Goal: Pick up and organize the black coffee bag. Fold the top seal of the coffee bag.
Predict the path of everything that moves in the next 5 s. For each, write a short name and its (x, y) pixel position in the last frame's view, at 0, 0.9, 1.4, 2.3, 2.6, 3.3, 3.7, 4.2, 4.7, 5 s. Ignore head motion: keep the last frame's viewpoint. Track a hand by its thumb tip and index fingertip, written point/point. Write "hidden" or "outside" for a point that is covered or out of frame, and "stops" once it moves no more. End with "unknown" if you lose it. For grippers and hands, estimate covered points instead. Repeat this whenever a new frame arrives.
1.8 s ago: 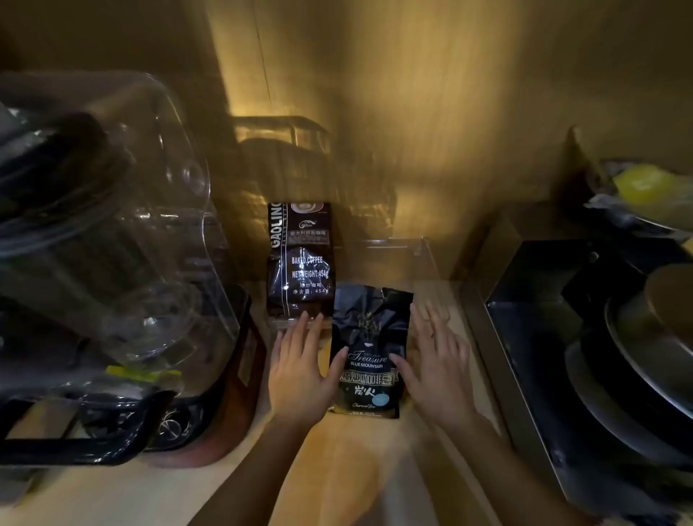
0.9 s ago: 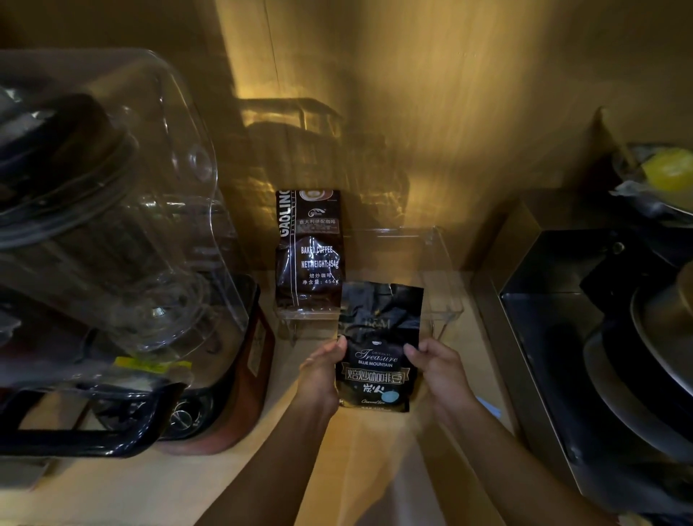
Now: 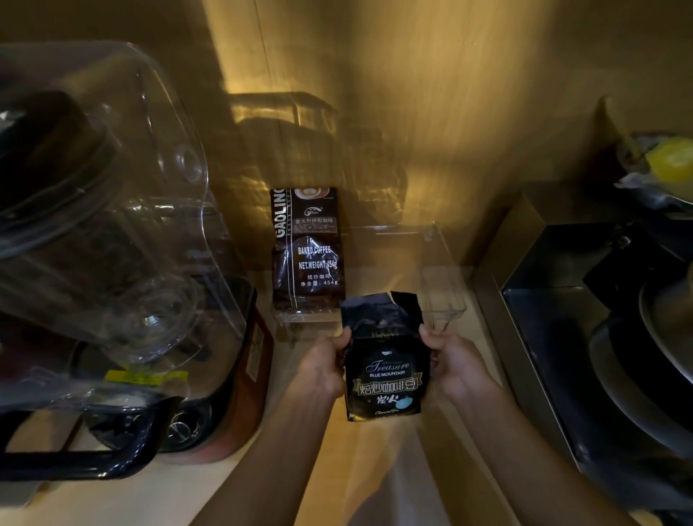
black coffee bag: (383, 360) (390, 373) (395, 377) (399, 368) (399, 369) (399, 370) (393, 364) (394, 397) (391, 374) (389, 380)
left hand: (360, 332)/(363, 334) (385, 340)/(376, 325) (400, 361)/(387, 330) (437, 320)/(416, 297) (421, 323)/(406, 317) (424, 315)/(402, 323) (382, 341)/(363, 317) (362, 432)/(372, 410) (357, 374)/(365, 388) (353, 376)/(352, 397)
right hand: (414, 331)/(412, 330) (372, 316)/(376, 316) (376, 319)/(389, 328) (416, 324)/(430, 327) (410, 344)/(410, 340) (386, 361)/(396, 339) (413, 362)/(419, 362) (435, 412)/(415, 396) (424, 372)/(439, 398) (418, 374)/(433, 393)

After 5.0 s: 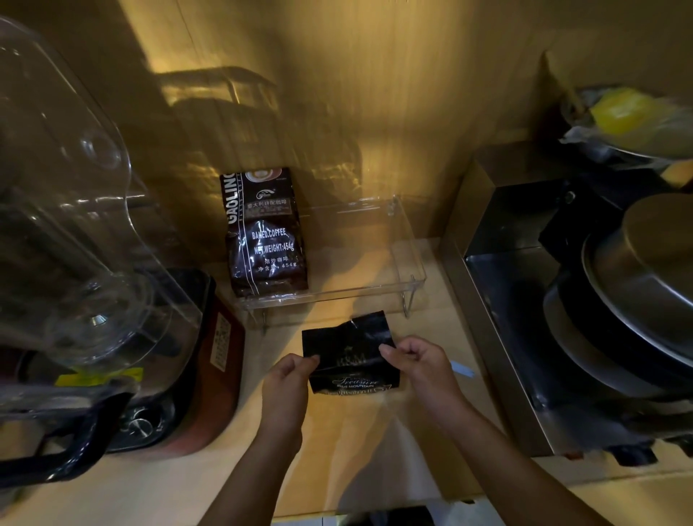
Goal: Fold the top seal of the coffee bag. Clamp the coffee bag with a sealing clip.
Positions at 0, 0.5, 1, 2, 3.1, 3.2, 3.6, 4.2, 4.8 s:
black coffee bag: (351, 356) (354, 358) (367, 367) (349, 377) (354, 370) (353, 370) (342, 364) stops
light blue sealing clip: (460, 368) (460, 368) (460, 368) (460, 368) (460, 368) (460, 368) (460, 368) (460, 368) (417, 339)
left hand: (316, 355)/(313, 375) (348, 390)/(337, 350) (351, 365)/(355, 357) (328, 352)/(321, 359) (328, 339)/(335, 349) (332, 339)/(333, 346) (298, 322)/(300, 331) (352, 324)/(355, 321) (341, 323)/(369, 322)
right hand: (380, 347)/(394, 363) (387, 366)/(380, 345) (379, 346)/(373, 353) (360, 343)/(383, 351) (366, 346)/(379, 350) (378, 343)/(391, 348) (365, 324)/(373, 326) (380, 316)/(378, 320) (426, 352)/(424, 349)

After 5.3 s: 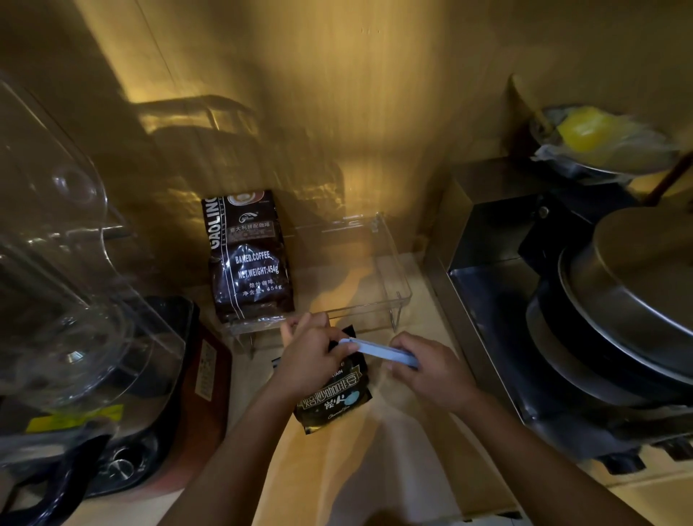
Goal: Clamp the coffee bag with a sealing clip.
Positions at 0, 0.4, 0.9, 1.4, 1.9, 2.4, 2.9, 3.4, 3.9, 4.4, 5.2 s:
black coffee bag: (330, 386) (328, 386) (326, 385) (333, 389) (340, 385) (347, 386) (337, 387) (330, 387) (324, 381) (320, 382) (322, 388)
light blue sealing clip: (379, 350) (371, 349) (377, 354) (382, 342) (372, 343) (364, 349) (330, 356) (320, 355) (304, 352) (308, 350) (296, 364)
left hand: (359, 335)/(358, 333) (343, 328)/(349, 345) (340, 324)/(347, 334) (348, 336)/(346, 351) (332, 346)/(334, 351) (329, 350)/(346, 355) (336, 346)/(345, 352) (338, 341)/(339, 347) (333, 340)/(338, 343) (313, 355)/(307, 338) (302, 362)/(295, 348)
right hand: (384, 362)/(389, 355) (388, 360)/(385, 345) (390, 377)/(385, 364) (401, 349)/(393, 343) (383, 348)/(377, 334) (357, 358)/(349, 339) (345, 356)/(346, 350) (346, 358)/(348, 341) (334, 355)/(334, 343) (336, 352)/(337, 343) (327, 352)/(328, 338)

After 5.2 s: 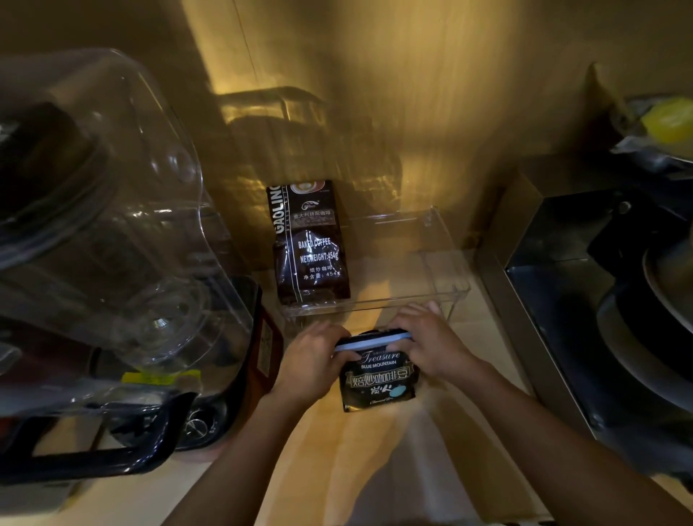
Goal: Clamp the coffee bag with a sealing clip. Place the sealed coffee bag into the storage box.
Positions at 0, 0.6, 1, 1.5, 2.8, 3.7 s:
black coffee bag: (377, 373) (374, 373) (373, 371) (374, 373) (381, 343) (399, 238)
light blue sealing clip: (366, 343) (366, 343) (363, 343) (360, 345) (373, 303) (392, 198)
left hand: (359, 347)/(351, 333) (350, 342)/(353, 328) (353, 343)/(352, 330) (343, 347)/(340, 335) (347, 334)/(340, 347) (399, 249)/(362, 222)
right hand: (383, 339)/(383, 326) (380, 342)/(376, 328) (381, 344)/(376, 330) (384, 343)/(378, 328) (413, 321)/(423, 329) (412, 261)/(433, 220)

